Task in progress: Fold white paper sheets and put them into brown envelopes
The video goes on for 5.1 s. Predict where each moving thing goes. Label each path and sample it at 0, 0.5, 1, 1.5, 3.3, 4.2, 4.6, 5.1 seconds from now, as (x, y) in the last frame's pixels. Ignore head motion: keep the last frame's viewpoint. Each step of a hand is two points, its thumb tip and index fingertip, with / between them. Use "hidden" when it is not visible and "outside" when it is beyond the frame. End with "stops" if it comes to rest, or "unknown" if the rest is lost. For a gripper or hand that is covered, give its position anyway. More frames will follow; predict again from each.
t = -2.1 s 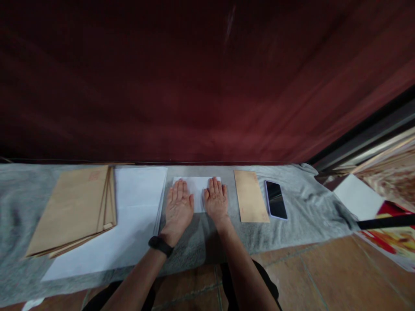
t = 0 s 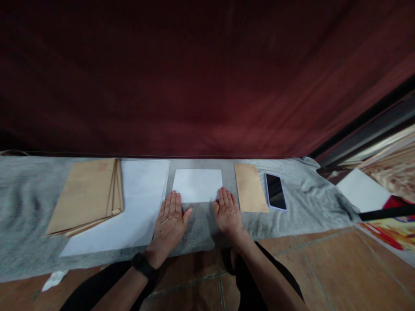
folded white paper sheet: (197, 185) (197, 185) (197, 185) (198, 185) (205, 179) (198, 186) (197, 191) (198, 191)
left hand: (189, 210)/(179, 195) (205, 190)/(201, 179) (190, 185)/(181, 176) (197, 181)/(196, 173) (213, 194)/(207, 175) unknown
right hand: (216, 203)/(220, 191) (204, 193)/(202, 181) (213, 186)/(217, 176) (201, 182)/(201, 174) (220, 174)/(217, 176) (219, 187)/(217, 186) (222, 193)/(218, 185) (200, 189)/(198, 181)

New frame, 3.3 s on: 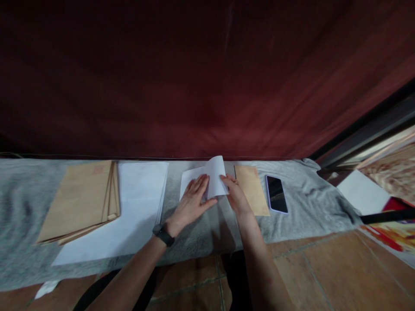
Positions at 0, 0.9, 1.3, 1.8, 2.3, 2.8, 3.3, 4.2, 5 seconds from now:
folded white paper sheet: (205, 182) (198, 189) (197, 194) stops
right hand: (220, 177)/(217, 179) (219, 190)/(217, 188) (222, 196)/(218, 187) (200, 192)/(198, 183) (203, 191)/(206, 180) (215, 192)/(220, 181) (210, 199)/(212, 185) (220, 208)/(223, 194) (206, 214)/(206, 200)

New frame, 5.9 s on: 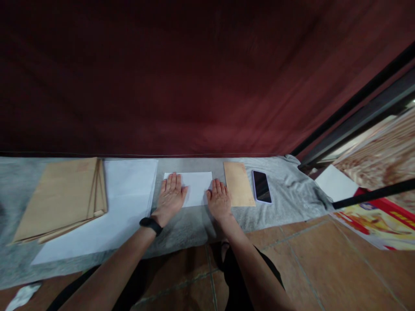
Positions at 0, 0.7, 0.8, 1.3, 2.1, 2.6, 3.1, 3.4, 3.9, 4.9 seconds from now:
folded white paper sheet: (188, 188) (191, 182) (204, 167) (188, 195) (189, 196) (190, 198) (189, 199) (189, 198) (188, 194) (187, 195)
left hand: (185, 189)/(178, 177) (177, 189)/(170, 178) (172, 182)/(166, 170) (182, 197)/(187, 188) (175, 221)/(184, 213) (176, 210)/(173, 214) unknown
right hand: (209, 192)/(213, 182) (213, 182)/(212, 185) (225, 175)/(222, 174) (193, 212)/(189, 211) (206, 212)/(202, 214) (208, 204)/(209, 212) (206, 214)/(205, 217) (206, 210)/(202, 212) (204, 208)/(197, 205) (203, 206)/(205, 215)

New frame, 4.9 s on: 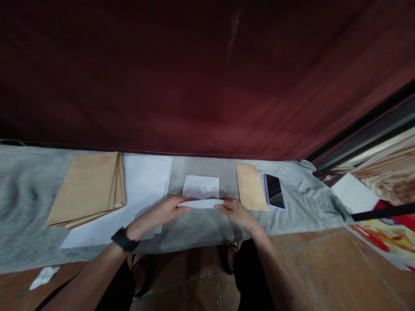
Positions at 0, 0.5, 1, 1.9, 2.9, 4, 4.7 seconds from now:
left hand: (190, 209)/(193, 205) (189, 191)/(183, 199) (188, 186)/(184, 193) (188, 183)/(184, 187) (206, 188)/(205, 180) (199, 191)/(195, 178) (194, 189)/(190, 177)
right hand: (216, 206)/(218, 215) (218, 194)/(217, 201) (217, 190)/(219, 192) (216, 187)/(219, 183) (202, 196)/(203, 182) (215, 192)/(218, 180) (209, 194)/(214, 182)

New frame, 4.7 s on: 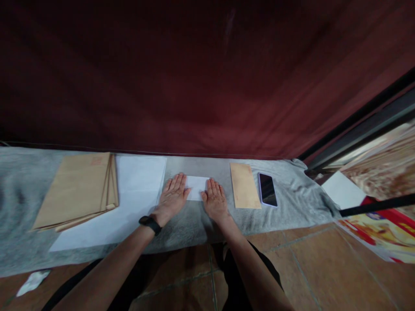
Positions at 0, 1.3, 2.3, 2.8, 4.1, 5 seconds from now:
left hand: (188, 189)/(184, 177) (198, 194)/(195, 180) (187, 191)/(185, 178) (183, 191)/(178, 178) (197, 193)/(199, 181) (199, 193)/(193, 178)
right hand: (203, 193)/(208, 181) (213, 193)/(215, 181) (208, 196)/(210, 184) (210, 197)/(212, 185) (201, 191)/(204, 181) (210, 192)/(213, 181)

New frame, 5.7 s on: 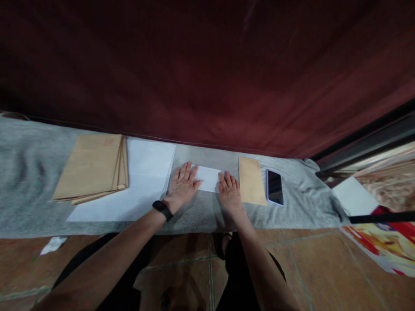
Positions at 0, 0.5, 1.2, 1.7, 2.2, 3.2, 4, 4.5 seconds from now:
left hand: (200, 181)/(196, 167) (199, 181)/(196, 167) (191, 178)/(188, 166) (190, 176)/(187, 164) (195, 171)/(195, 164) unknown
right hand: (221, 185)/(221, 174) (209, 188)/(210, 176) (209, 191)/(216, 178) (204, 192)/(215, 177) (207, 189)/(208, 176) (216, 186)/(216, 189) (219, 186)/(218, 189) (198, 189)/(199, 175)

